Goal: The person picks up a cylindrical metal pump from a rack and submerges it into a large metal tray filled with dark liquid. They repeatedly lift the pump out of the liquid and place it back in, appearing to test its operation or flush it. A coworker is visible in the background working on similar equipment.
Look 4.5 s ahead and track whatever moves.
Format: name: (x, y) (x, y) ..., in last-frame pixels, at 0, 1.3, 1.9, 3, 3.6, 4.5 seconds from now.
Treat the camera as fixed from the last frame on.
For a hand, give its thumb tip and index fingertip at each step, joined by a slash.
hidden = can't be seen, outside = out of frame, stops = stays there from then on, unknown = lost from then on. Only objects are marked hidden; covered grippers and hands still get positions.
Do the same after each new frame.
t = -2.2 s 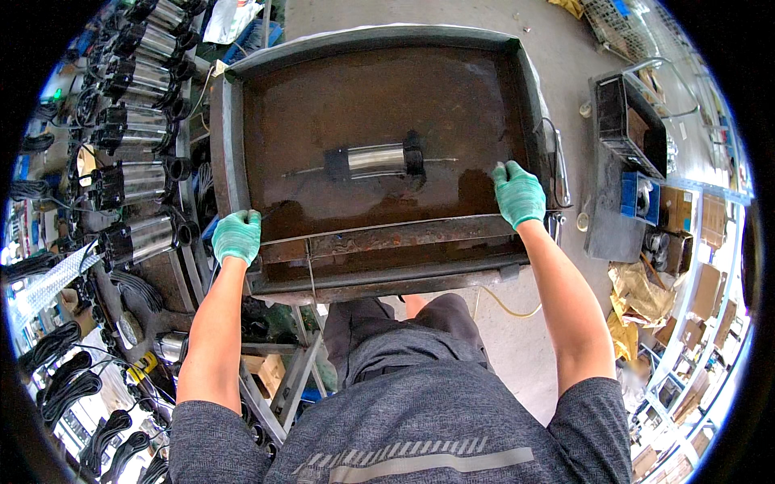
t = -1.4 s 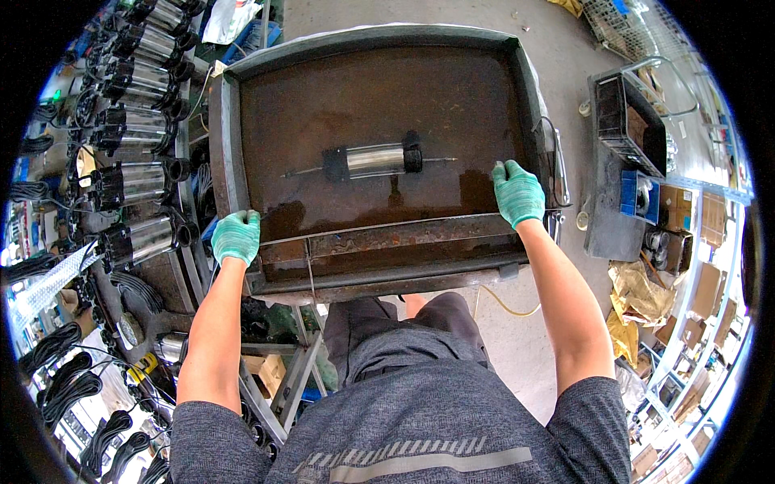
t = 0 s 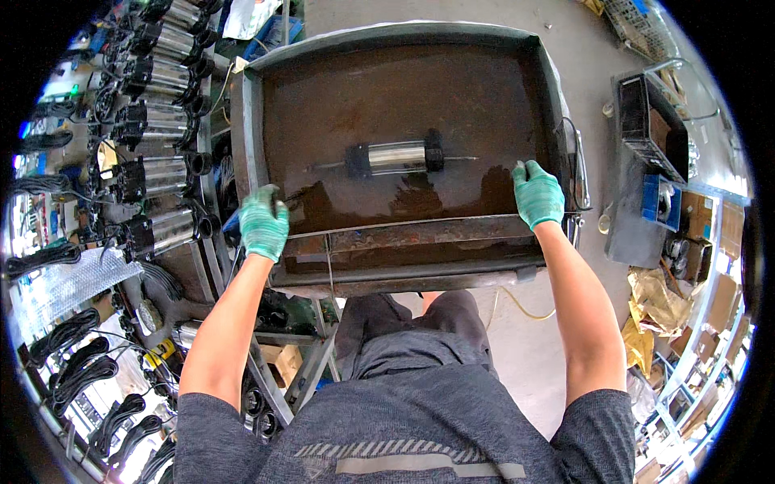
steel pump with black end caps: (395, 157) (398, 173) (396, 174) (321, 235) (368, 260) (378, 248)
left hand: (277, 201)/(274, 189) (384, 173)/(376, 172) (381, 172)/(372, 170) (343, 256)/(317, 262) (439, 290)/(421, 284) (285, 243)/(293, 248)
right hand: (520, 163)/(526, 174) (513, 164)/(514, 169) (512, 163)/(514, 169) (421, 254)/(414, 233) (467, 261)/(460, 251) (397, 240)/(407, 232)

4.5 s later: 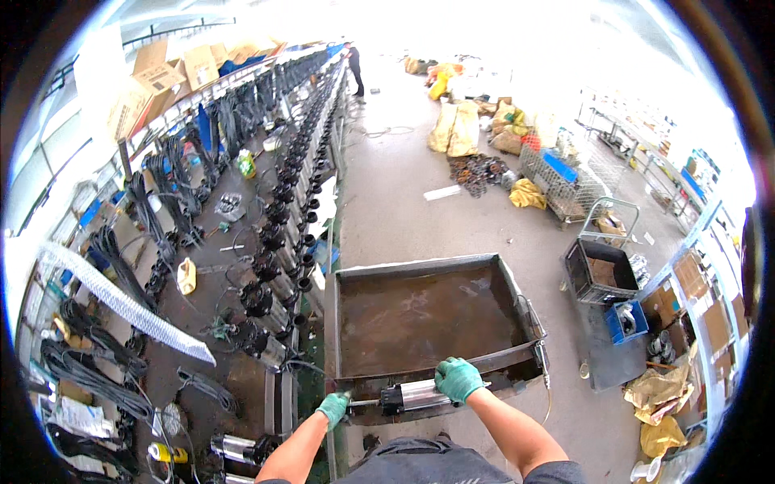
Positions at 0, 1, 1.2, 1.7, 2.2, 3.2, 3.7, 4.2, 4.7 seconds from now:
left hand: (346, 394)/(349, 401) (351, 403)/(352, 397) (349, 390)/(354, 402) (351, 393)/(355, 404) (351, 390)/(354, 398) (317, 378)/(314, 385) (363, 396)/(363, 388) (397, 417)/(387, 385) (395, 418)/(382, 387)
right hand: (436, 374)/(440, 373) (438, 373)/(442, 372) (437, 372)/(442, 371) (437, 373)/(441, 372) (440, 371)/(444, 371) (445, 370)/(448, 368) (446, 361)/(448, 360) (473, 377)/(478, 394) (465, 387)/(464, 387)

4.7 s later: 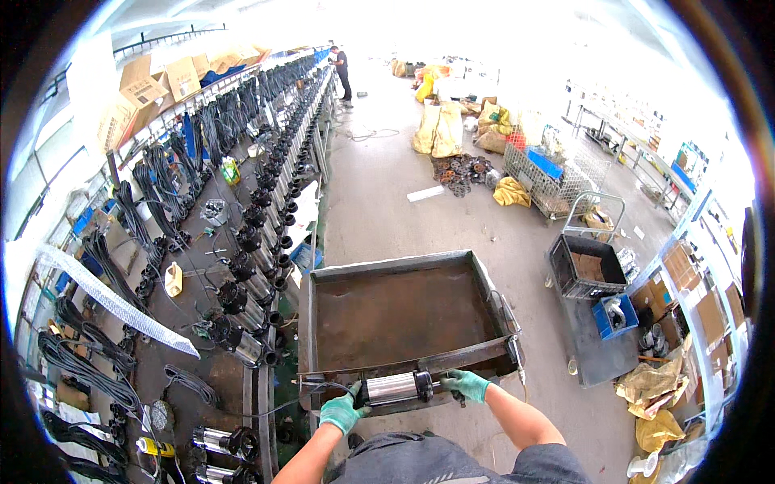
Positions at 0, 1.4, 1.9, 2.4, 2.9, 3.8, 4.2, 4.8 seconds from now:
steel pump with black end caps: (392, 388) (394, 388) (394, 387) (403, 386) (448, 370) (452, 369) (422, 378) (426, 375)
short metal sleeve tool: (443, 386) (447, 384) (442, 383) (507, 356) hidden hidden hidden hidden
left hand: (368, 412)/(356, 381) (371, 411)/(359, 380) (369, 410)/(358, 380) (305, 371)/(315, 385) (330, 370)/(350, 380) (344, 375)/(363, 385) (273, 370)/(292, 376) (285, 371)/(305, 380)
right hand: (441, 383)/(441, 383) (451, 373)/(440, 375) (443, 377)/(438, 376) (513, 362)/(513, 357) (504, 366)/(508, 361) (478, 373)/(477, 365) (467, 369)/(472, 362) (466, 371)/(467, 363)

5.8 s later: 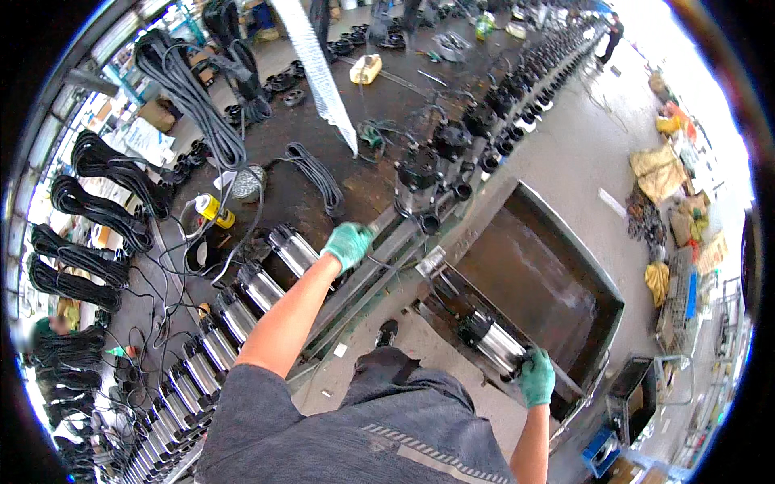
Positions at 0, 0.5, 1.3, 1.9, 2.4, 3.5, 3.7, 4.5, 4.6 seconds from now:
steel pump with black end caps: (496, 345) (496, 346) (495, 346) (495, 343) (502, 345) (342, 222) stops
steel pump with black end caps: (418, 181) (418, 181) (418, 181) (418, 181) (418, 181) (418, 181) (418, 181) (437, 219) (460, 254)
coiled black power cable: (316, 175) (312, 176) (300, 99) (285, 7) (286, 68) (286, 68) (286, 68) hidden hidden
left hand: (376, 234)/(363, 238) (346, 198)/(337, 206) (335, 192)/(313, 152) (304, 81)/(287, 59) (344, 164)/(344, 154) (262, 218)/(262, 206) (319, 198)/(320, 193) (451, 194)/(448, 217) (456, 209)/(452, 240)
right hand: (529, 363)/(529, 355) (532, 364)/(530, 358) (529, 358)/(529, 352) (530, 357)/(530, 351) (531, 360)/(536, 347) (360, 227)/(365, 237) (398, 240)/(402, 230) (495, 362)/(487, 361) (486, 346)/(484, 339)

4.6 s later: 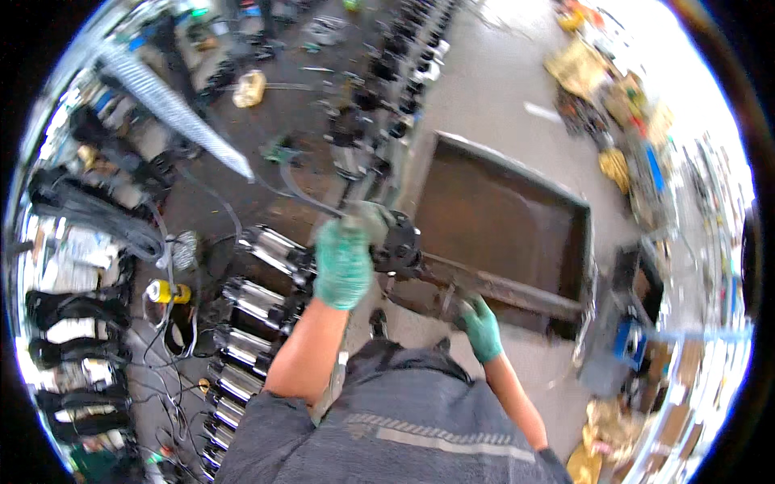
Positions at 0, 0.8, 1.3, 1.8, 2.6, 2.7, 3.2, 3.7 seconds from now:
steel pump with black end caps: (390, 243) (474, 300) (462, 294) (456, 290) (452, 288) (451, 288) (455, 288) (458, 289)
short metal sleeve tool: hidden hidden hidden (565, 323) (513, 316) (508, 315) (512, 316) (517, 316)
left hand: (358, 210)/(373, 237) (411, 276)/(409, 286) (446, 301)/(427, 279) (442, 300)/(421, 280) (440, 298)/(416, 276) (440, 298)/(417, 277) (445, 298)/(422, 278) (447, 299)/(425, 277)
right hand: (464, 307)/(460, 300) (516, 307)/(522, 291) (567, 348)/(575, 350) (565, 333)/(565, 328) (522, 315)/(516, 311) (520, 312)/(514, 311) (524, 310)/(516, 312) (530, 307)/(519, 314)

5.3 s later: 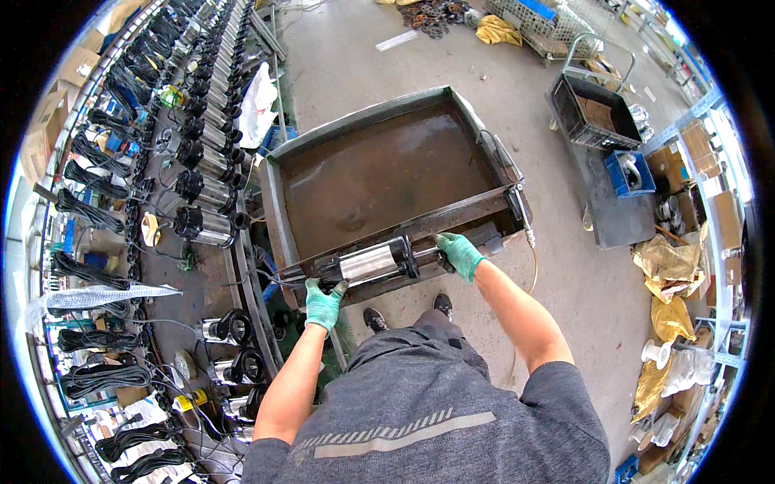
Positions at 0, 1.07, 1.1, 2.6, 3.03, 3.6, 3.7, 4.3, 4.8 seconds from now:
steel pump with black end caps: (368, 264) (368, 264) (369, 264) (370, 266) (370, 266) (380, 263) (382, 261) stops
metal air nozzle on yellow hose: (521, 209) (521, 209) (518, 201) (464, 259) (514, 194) (512, 210) stops
left hand: (347, 283)/(324, 277) (347, 286)/(321, 279) (347, 286)/(321, 279) (350, 287)/(325, 281) (346, 289)/(324, 282) (293, 283)/(287, 273) (293, 283)/(289, 273) (292, 283)/(293, 271) (304, 279)/(311, 282)
right hand: (436, 239)/(431, 243) (514, 215)/(531, 213) (511, 207)/(526, 204) (454, 232)/(451, 234) (520, 197)/(523, 195) (433, 211)/(437, 200) (405, 226)/(409, 215) (401, 227)/(405, 223) (404, 226)/(407, 223)

